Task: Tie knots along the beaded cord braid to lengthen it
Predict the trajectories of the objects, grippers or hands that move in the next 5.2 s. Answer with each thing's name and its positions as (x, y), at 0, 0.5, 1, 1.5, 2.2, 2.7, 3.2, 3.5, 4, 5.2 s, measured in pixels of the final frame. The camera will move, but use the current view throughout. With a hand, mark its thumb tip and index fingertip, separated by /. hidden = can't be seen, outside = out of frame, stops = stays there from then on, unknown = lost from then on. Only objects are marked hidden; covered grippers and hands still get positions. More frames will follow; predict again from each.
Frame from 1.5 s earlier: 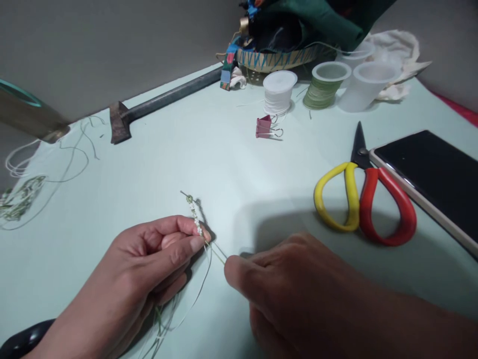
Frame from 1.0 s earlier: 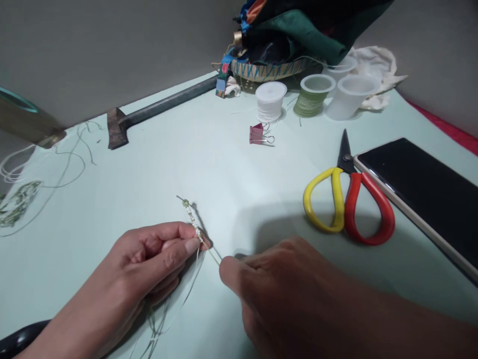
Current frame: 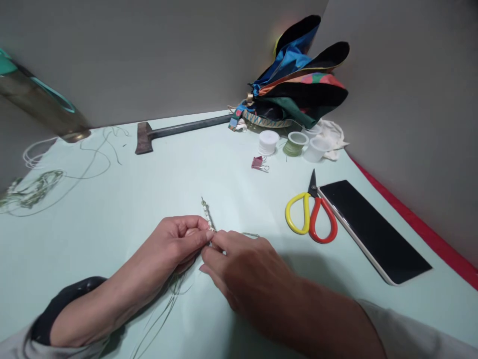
left hand: (221, 227)/(208, 245) (225, 230)/(208, 243) (222, 233)/(207, 245) (222, 227)/(208, 244) (224, 227)/(206, 250) (225, 235)/(211, 248) stops
right hand: (214, 264)/(213, 270) (257, 239)/(241, 251) (223, 227)/(227, 242) (215, 238)/(214, 235) (229, 237)/(220, 237) (230, 237)/(223, 240) (228, 235)/(221, 244) (224, 236)/(220, 241) (219, 240)/(222, 240) (222, 244)/(217, 251)

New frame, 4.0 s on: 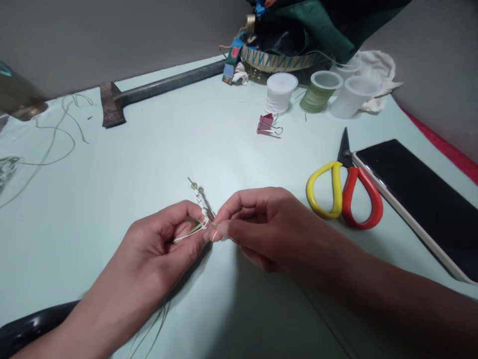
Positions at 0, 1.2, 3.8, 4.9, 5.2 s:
green and white beaded cord braid: (202, 206) (202, 209) (200, 207) (205, 211) (213, 211)
right hand: (217, 235)/(219, 238) (221, 242)/(214, 253) (244, 253)/(206, 218) (226, 243)/(248, 273) (237, 241)/(257, 258)

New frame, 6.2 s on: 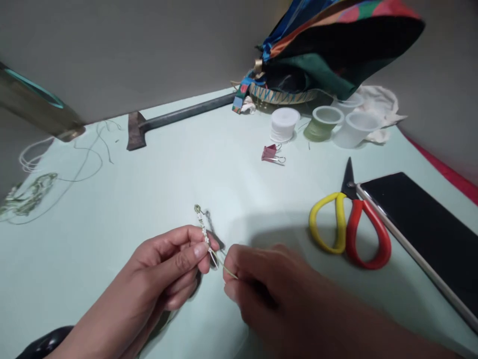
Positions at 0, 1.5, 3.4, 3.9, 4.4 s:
left hand: (218, 241)/(213, 258) (211, 256)/(203, 256) (213, 246)/(202, 275) (210, 247)/(203, 270) (216, 257)/(206, 272)
right hand: (242, 289)/(246, 308) (228, 270)/(210, 281) (223, 275)/(218, 288) (218, 318)/(199, 303) (240, 250)/(210, 248)

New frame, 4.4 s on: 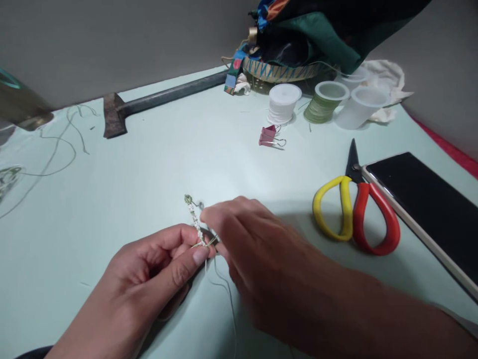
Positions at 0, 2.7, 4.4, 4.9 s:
right hand: (239, 243)/(203, 243) (225, 249)/(228, 265) unknown

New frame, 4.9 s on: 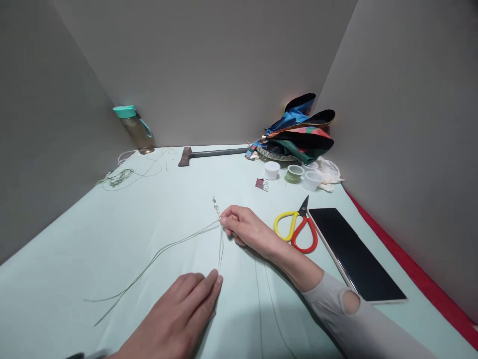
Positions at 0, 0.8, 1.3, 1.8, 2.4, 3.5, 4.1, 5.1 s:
left hand: (187, 320)/(225, 285) (218, 217)/(215, 218) (221, 218)/(220, 223) (221, 219)/(219, 224) (214, 227)/(213, 230) (212, 251)/(203, 284) (218, 220)/(216, 214) (210, 224)/(209, 232)
right hand: (212, 222)/(213, 217) (210, 225)/(213, 215) (211, 233)/(214, 222) (216, 230)/(218, 221) (208, 228)/(212, 222) (209, 221)/(217, 228) stops

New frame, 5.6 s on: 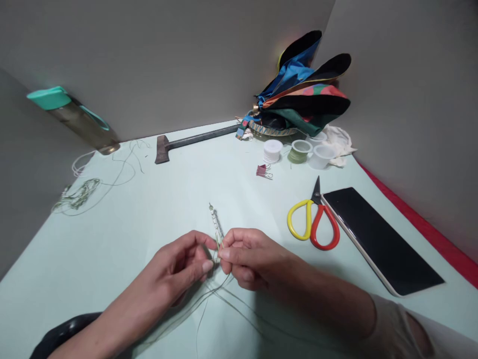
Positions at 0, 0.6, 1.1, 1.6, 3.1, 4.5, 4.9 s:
left hand: (221, 254)/(217, 258) (156, 247)/(179, 248) (216, 249)/(219, 252) (211, 256)/(218, 269) (210, 257)/(218, 268) (213, 242)/(217, 256) (208, 244)/(215, 257)
right hand: (216, 257)/(228, 256) (213, 256)/(225, 257) (215, 253)/(224, 262) (217, 253)/(221, 257) (219, 255)/(217, 263) (237, 237)/(225, 248) (227, 261)/(216, 267)

